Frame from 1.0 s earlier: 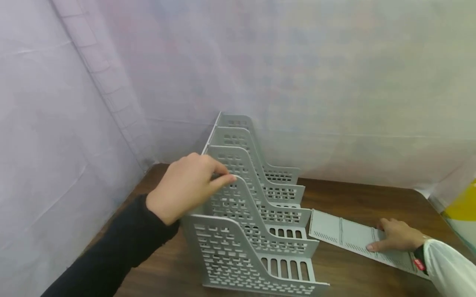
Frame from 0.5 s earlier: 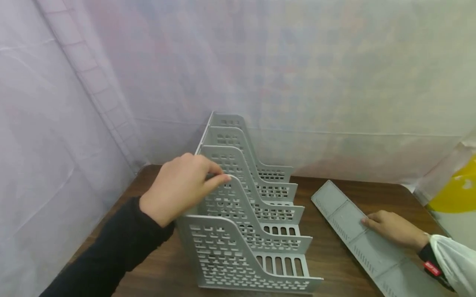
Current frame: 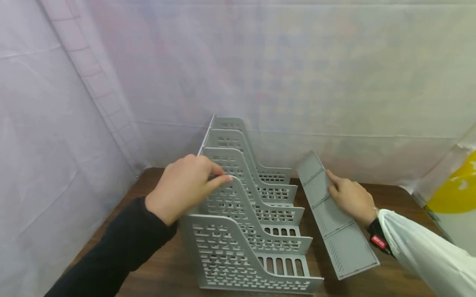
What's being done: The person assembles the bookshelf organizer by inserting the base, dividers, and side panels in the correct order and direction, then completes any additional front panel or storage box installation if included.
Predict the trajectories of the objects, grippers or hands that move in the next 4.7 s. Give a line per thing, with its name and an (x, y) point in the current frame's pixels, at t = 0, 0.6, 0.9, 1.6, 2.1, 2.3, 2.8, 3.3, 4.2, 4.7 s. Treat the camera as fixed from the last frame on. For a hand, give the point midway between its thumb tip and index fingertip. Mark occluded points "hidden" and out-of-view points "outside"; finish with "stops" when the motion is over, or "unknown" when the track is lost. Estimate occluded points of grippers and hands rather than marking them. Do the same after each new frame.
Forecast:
long gray plastic front panel: (332, 213) (327, 210) (329, 211) (323, 210) (321, 207) (320, 207) (318, 209) (316, 210) stops
right hand: (326, 176) (318, 174) (320, 175) (310, 173) (308, 170) (307, 171) (305, 172) stops

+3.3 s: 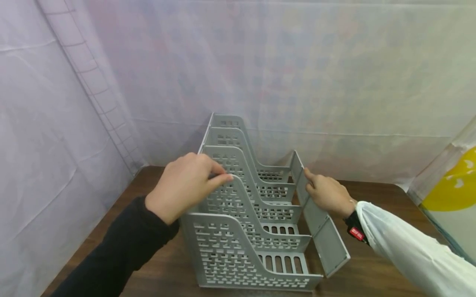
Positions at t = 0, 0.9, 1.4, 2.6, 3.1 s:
right hand: (303, 173) (303, 175) (303, 174) (298, 167) (292, 170)

